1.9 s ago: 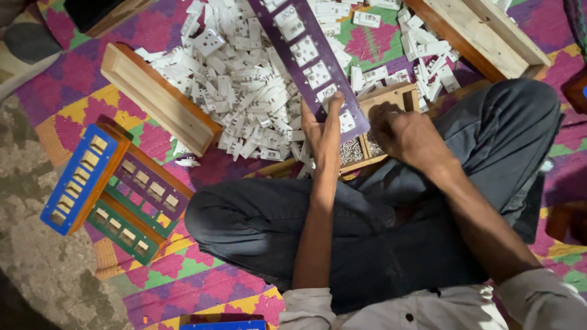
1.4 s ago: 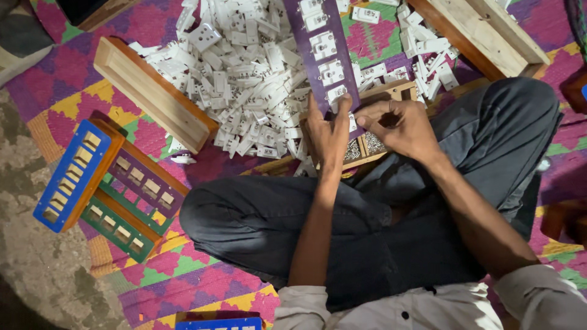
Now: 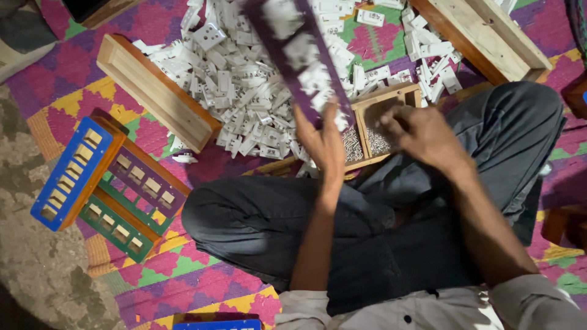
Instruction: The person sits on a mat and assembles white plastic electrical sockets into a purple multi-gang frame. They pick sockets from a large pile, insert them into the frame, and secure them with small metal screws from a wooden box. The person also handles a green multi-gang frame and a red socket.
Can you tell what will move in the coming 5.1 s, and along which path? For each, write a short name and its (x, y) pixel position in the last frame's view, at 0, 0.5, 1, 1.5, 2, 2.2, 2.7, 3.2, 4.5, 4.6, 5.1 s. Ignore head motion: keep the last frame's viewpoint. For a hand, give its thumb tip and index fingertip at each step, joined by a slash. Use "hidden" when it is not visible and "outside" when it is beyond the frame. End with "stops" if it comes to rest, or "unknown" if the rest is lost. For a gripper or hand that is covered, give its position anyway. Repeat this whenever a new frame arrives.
purple multi-gang frame with white sockets: (306, 64) (312, 60) (325, 63) (327, 62) (315, 63) (315, 62) (288, 60) (343, 63) (339, 62) (340, 64) (359, 63)
left hand: (332, 101)/(313, 88) (335, 96)/(319, 83) (345, 98)/(327, 87) (344, 102)/(333, 92) (333, 97)/(322, 83) (334, 98)/(323, 85) (316, 93)/(294, 84) (356, 107)/(340, 90) (350, 103)/(340, 91) (350, 102)/(338, 87) (360, 107)/(343, 90)
right hand: (386, 124)/(383, 123) (383, 146)/(394, 137) (367, 122)/(364, 120) (365, 127)/(364, 119) (359, 142)/(363, 120) (357, 141)/(358, 122) (349, 161)/(351, 148) (375, 116)/(371, 109) (388, 134)/(388, 127) (392, 124)/(390, 118) (377, 111)/(376, 105)

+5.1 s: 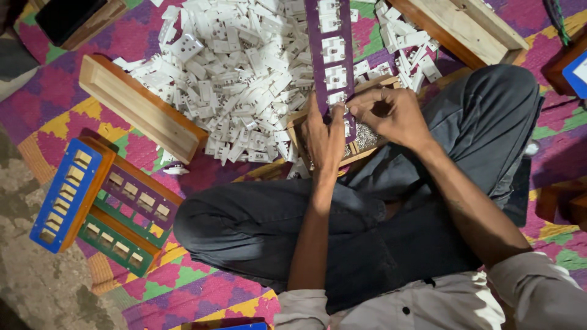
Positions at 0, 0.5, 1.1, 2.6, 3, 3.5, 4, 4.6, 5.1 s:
purple multi-gang frame with white sockets: (334, 63) (315, 64) (276, 65) (311, 71) (322, 70) (337, 70) (323, 70) (308, 68) (309, 69)
left hand: (339, 107)/(321, 91) (328, 102)/(313, 85) (309, 98)/(282, 79) (331, 104)/(314, 87) (341, 105)/(323, 84) (347, 109)/(334, 88) (337, 108)/(320, 82) (328, 111)/(292, 75) (334, 106)/(300, 76)
right hand: (356, 110)/(354, 104) (346, 125)/(354, 108) (344, 146)/(346, 141) (367, 140)/(375, 131) (370, 118)/(367, 108) (358, 106)/(356, 99) (348, 124)/(356, 101) (344, 128)/(354, 143) (347, 159)/(346, 146)

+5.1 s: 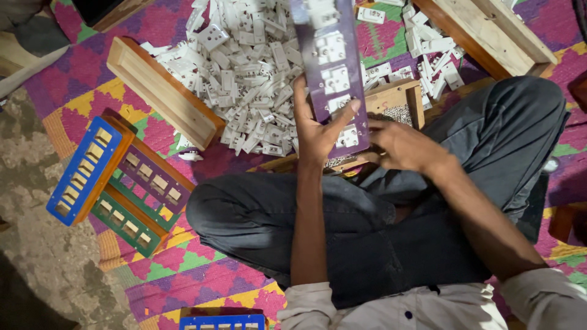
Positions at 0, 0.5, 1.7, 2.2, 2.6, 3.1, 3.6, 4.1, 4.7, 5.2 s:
purple multi-gang frame with white sockets: (333, 66) (347, 83) (359, 89) (367, 89) (367, 90) (345, 83) (334, 80) (352, 88) (354, 88) (345, 86)
left hand: (355, 104)/(323, 73) (370, 116)/(347, 85) (377, 122)/(355, 81) (383, 124)/(365, 86) (382, 124)/(363, 86) (366, 109)/(346, 85) (359, 107)/(333, 84) (371, 117)/(350, 92) (374, 122)/(350, 86) (364, 118)/(342, 86)
right hand: (362, 160)/(361, 147) (377, 113)/(373, 104) (383, 103)/(375, 94) (385, 101)/(376, 92) (385, 100)/(378, 109) (389, 119)/(398, 121) (376, 146)/(384, 138) (387, 113)/(382, 104) (373, 108)/(375, 102) (367, 116)/(369, 100)

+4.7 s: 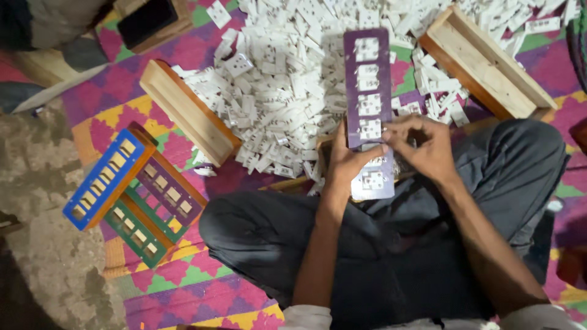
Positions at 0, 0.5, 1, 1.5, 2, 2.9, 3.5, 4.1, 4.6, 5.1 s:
purple multi-gang frame with white sockets: (370, 116) (362, 114) (351, 105) (350, 120) (382, 128) (366, 127) (366, 128) (379, 131) (372, 133) (367, 129)
left hand: (387, 148)/(366, 114) (378, 144)/(359, 114) (373, 138)/(348, 106) (369, 135)/(352, 107) (394, 146)/(378, 114) (379, 136)/(365, 113) (380, 136)/(363, 110) (388, 146)/(370, 115) (383, 147)/(361, 113) (387, 146)/(382, 121)
right hand: (387, 135)/(389, 130) (381, 142)/(384, 128) (387, 139)/(383, 129) (371, 164)/(369, 158) (400, 128)/(397, 120) (399, 154)/(399, 148) (402, 134)/(397, 127) (397, 127)/(394, 122) (386, 134)/(395, 122) (397, 128)/(399, 123)

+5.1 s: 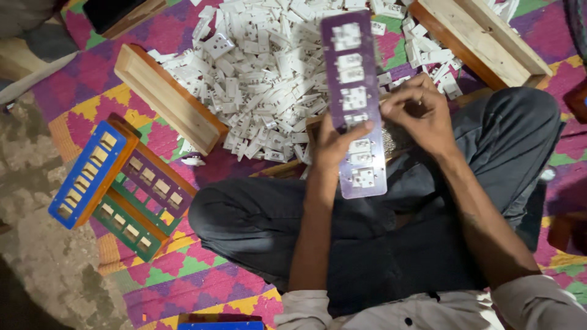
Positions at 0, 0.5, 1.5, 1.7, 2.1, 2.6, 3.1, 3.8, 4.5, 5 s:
purple multi-gang frame with white sockets: (355, 108) (354, 116) (381, 124) (351, 117) (356, 126) (369, 133) (366, 134) (390, 135) (399, 134) (384, 135)
left hand: (376, 125)/(371, 98) (365, 126)/(365, 96) (394, 131)/(383, 86) (360, 124)/(340, 87) (365, 129)/(343, 94) (379, 134)/(360, 98) (375, 139)/(366, 107) (390, 153)/(393, 139) (396, 151)/(400, 133) (390, 134)/(391, 119)
right hand: (386, 106)/(388, 99) (363, 150)/(358, 145) (408, 81)/(400, 78) (390, 127)/(395, 124) (392, 132)/(388, 128) (391, 103)/(387, 98) (386, 107)/(385, 98) (391, 111)/(393, 101) (391, 110)/(389, 97) (388, 114)/(399, 106)

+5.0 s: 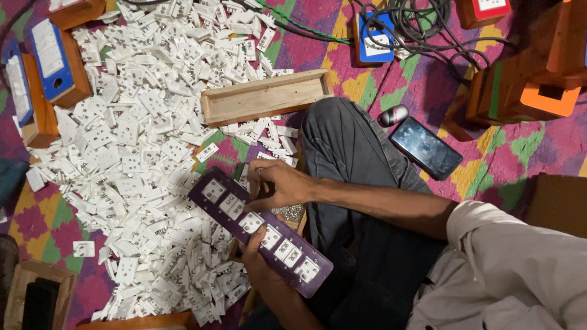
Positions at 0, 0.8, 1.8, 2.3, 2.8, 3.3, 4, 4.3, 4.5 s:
purple multi-gang frame with white sockets: (260, 230) (261, 229) (271, 226) (272, 240) (262, 234) (270, 229) (260, 231) (257, 235) (236, 247)
left hand: (260, 229)/(256, 212) (271, 243)/(267, 228) (275, 228)/(248, 207) (273, 237)/(239, 212) (264, 232)/(231, 217) (272, 226)/(239, 212) (263, 231)/(248, 210) (258, 234)/(243, 210) (229, 256)/(230, 227)
right hand: (250, 213)/(253, 198) (252, 205)/(243, 199) (260, 196)/(251, 190) (256, 157)/(255, 154) (297, 206)/(297, 193) (263, 201)/(258, 196) (254, 215)/(248, 205) (256, 214)/(255, 204) (262, 208)/(266, 202)

